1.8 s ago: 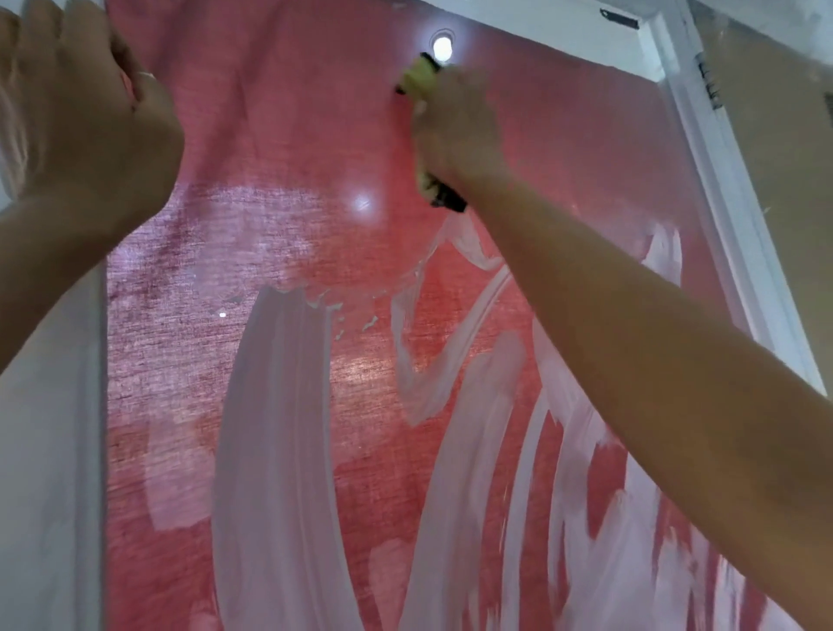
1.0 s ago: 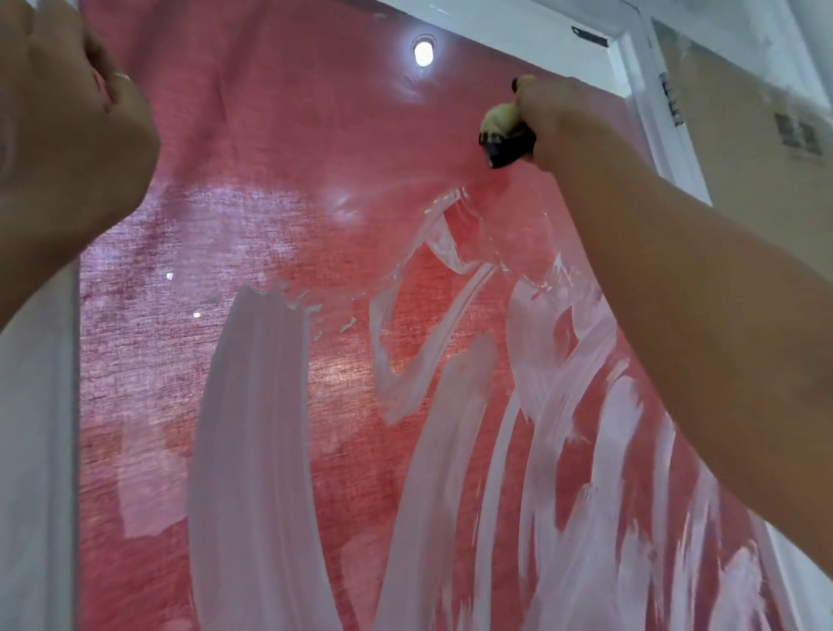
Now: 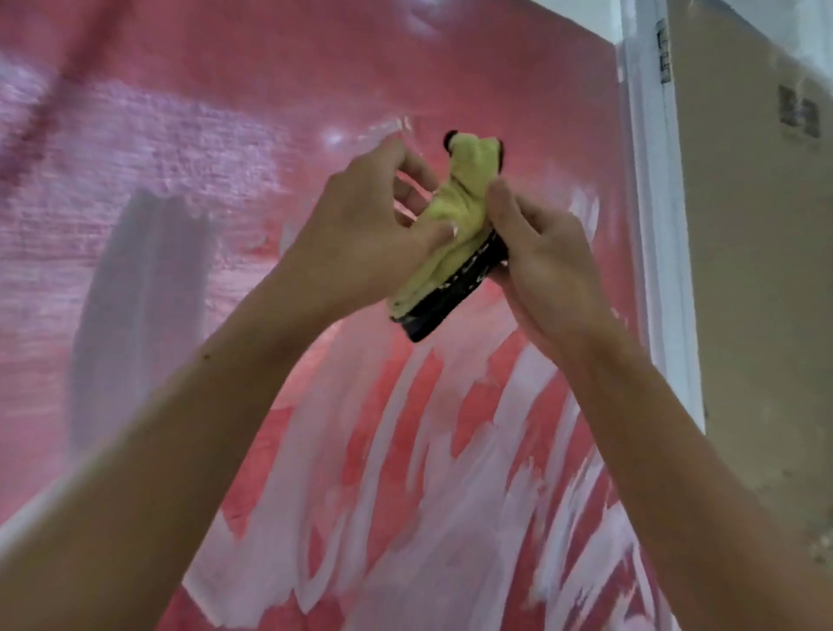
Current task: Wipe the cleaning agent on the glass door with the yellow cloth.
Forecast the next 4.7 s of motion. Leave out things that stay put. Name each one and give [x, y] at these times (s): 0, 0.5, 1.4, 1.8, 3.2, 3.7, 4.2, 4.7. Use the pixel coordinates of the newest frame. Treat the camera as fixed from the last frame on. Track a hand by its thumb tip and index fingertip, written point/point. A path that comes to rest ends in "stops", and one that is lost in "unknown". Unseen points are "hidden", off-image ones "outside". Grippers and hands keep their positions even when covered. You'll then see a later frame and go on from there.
yellow cloth with black trim: [456, 228] [540, 429] [578, 552] [594, 531] [542, 241] [509, 169] [398, 93] [407, 94]
left hand: [455, 222]/[434, 191] [494, 399]/[515, 400] [575, 481]/[577, 497] [573, 486]/[564, 454] [512, 201]/[517, 213] [453, 187]/[458, 173] [293, 73]/[302, 54] [235, 96]/[242, 80]
right hand: [491, 193]/[461, 215] [582, 418]/[570, 383] [608, 513]/[605, 469] [607, 468]/[612, 462] [558, 233]/[549, 211] [519, 157]/[521, 161] [399, 99]/[395, 95] [410, 91]/[404, 103]

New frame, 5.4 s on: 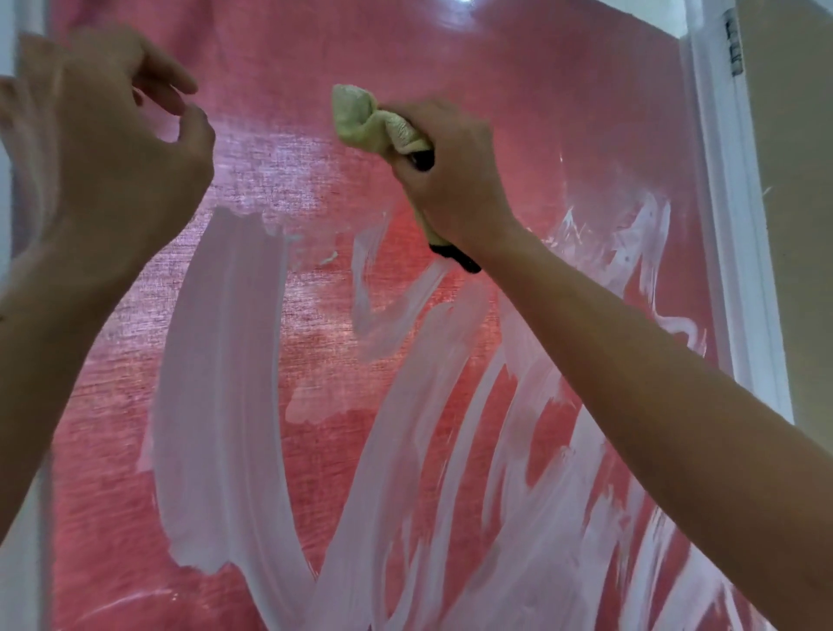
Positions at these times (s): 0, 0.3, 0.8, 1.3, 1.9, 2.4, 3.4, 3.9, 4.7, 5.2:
yellow cloth with black trim: [393, 141] [391, 146] [350, 193] [358, 184] [245, 176] [234, 158] [184, 235] [164, 298] hidden hidden
left hand: [178, 101]/[205, 92] [103, 90]/[125, 88] [129, 120]/[135, 114] [121, 127]/[133, 123] [63, 116]/[96, 95] [197, 166]/[178, 114] [26, 114]/[63, 97] [42, 122]/[69, 120] unknown
right hand: [392, 147]/[384, 116] [397, 161]/[391, 136] [356, 203]/[348, 165] [366, 197]/[362, 163] [283, 204]/[259, 155] [261, 174]/[227, 126] [221, 242]/[196, 229] [217, 314]/[170, 297] unknown

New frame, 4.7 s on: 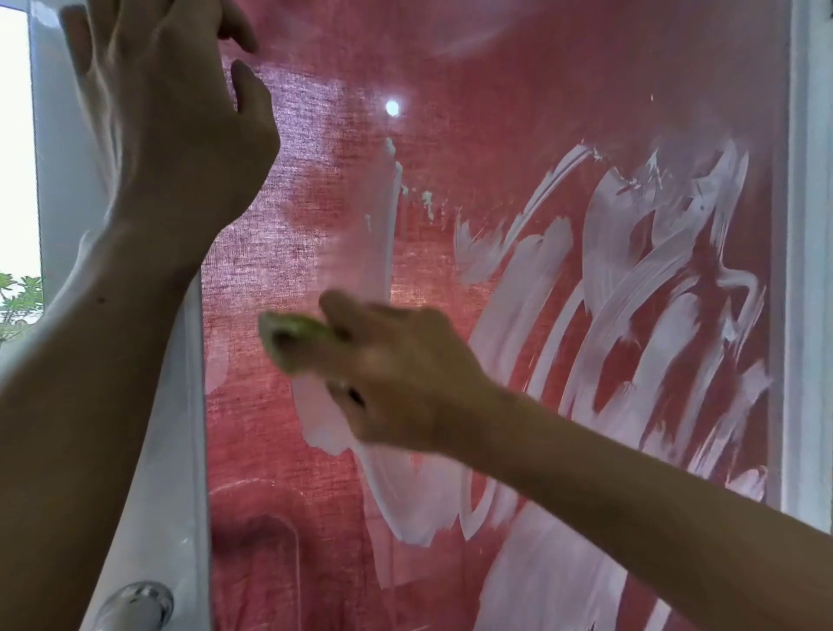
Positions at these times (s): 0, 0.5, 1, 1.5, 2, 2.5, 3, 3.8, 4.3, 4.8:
yellow cloth with black trim: hidden hidden hidden [342, 409] [343, 399] [381, 437] [319, 445] [279, 452] [360, 432] [358, 355]

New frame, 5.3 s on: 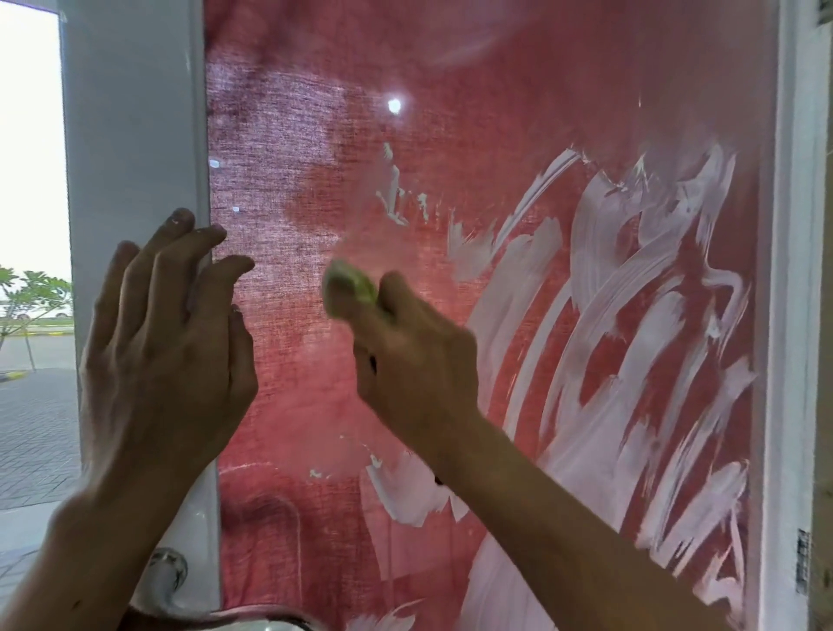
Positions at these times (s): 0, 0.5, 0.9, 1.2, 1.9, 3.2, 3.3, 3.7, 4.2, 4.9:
yellow cloth with black trim: [351, 289] [382, 182] [454, 197] [410, 152] [441, 229] [357, 382] [320, 450] [324, 495] [407, 473] [380, 557]
right hand: [369, 305]/[344, 276] [384, 204]/[375, 171] [457, 199]/[454, 176] [416, 156]/[406, 141] [453, 245]/[441, 218] [364, 399]/[345, 374] [337, 458]/[314, 440] [344, 480]/[319, 487] [435, 453]/[396, 470] [379, 564]/[369, 533]

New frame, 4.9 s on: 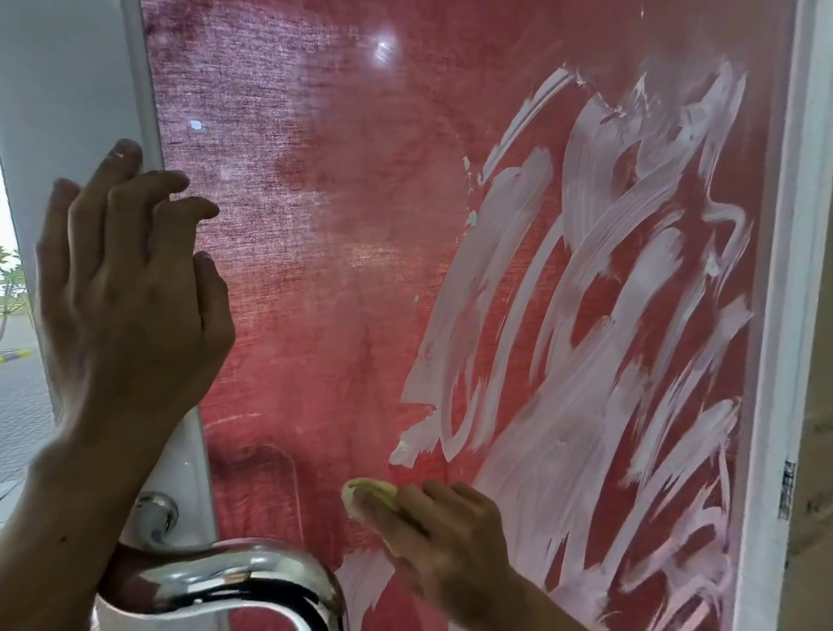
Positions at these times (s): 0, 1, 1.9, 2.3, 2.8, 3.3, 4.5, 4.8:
yellow cloth with black trim: [372, 496] [403, 405] [409, 336] [406, 308] [426, 239] [416, 222] [382, 262] [351, 389]
left hand: [195, 251]/[199, 214] [196, 250]/[200, 215] [265, 240]/[266, 201] [313, 189]/[310, 146] [318, 189]/[315, 153] [320, 195]/[316, 157] [318, 205]/[317, 162] [310, 214]/[313, 172]
right hand: [371, 502]/[360, 474] [407, 395]/[392, 375] [415, 326]/[398, 311] [413, 305]/[397, 282] [433, 258]/[418, 223] [422, 240]/[408, 204] [399, 264]/[373, 245] [367, 377]/[339, 371]

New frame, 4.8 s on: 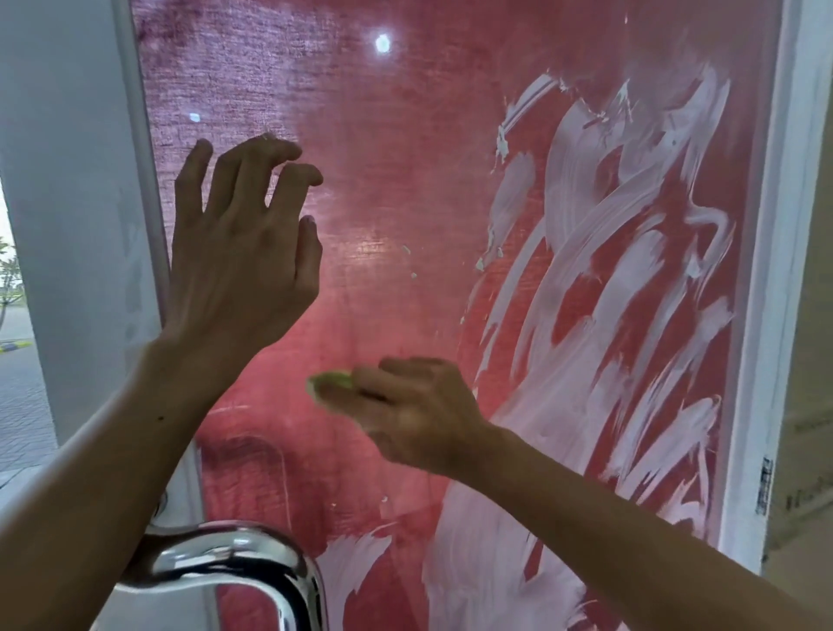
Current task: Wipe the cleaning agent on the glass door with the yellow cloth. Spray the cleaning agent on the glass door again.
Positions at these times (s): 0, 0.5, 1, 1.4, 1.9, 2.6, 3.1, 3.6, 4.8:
yellow cloth with black trim: [335, 384] [405, 262] [427, 233] [351, 516] [454, 224] [575, 380] [672, 370] [689, 395] outside
left hand: [295, 216]/[299, 176] [304, 222]/[305, 180] [308, 227]/[309, 185] [311, 224]/[309, 183] [324, 221]/[323, 183] [475, 219]/[493, 214] [636, 317]/[651, 323] [659, 326]/[661, 334] [829, 582]/outside
right hand: [350, 373]/[323, 366] [410, 249]/[392, 229] [439, 242]/[426, 211] [363, 498]/[338, 499] [457, 229]/[453, 196] [558, 306]/[551, 323] [688, 305]/[674, 314] [719, 387]/[698, 359] outside

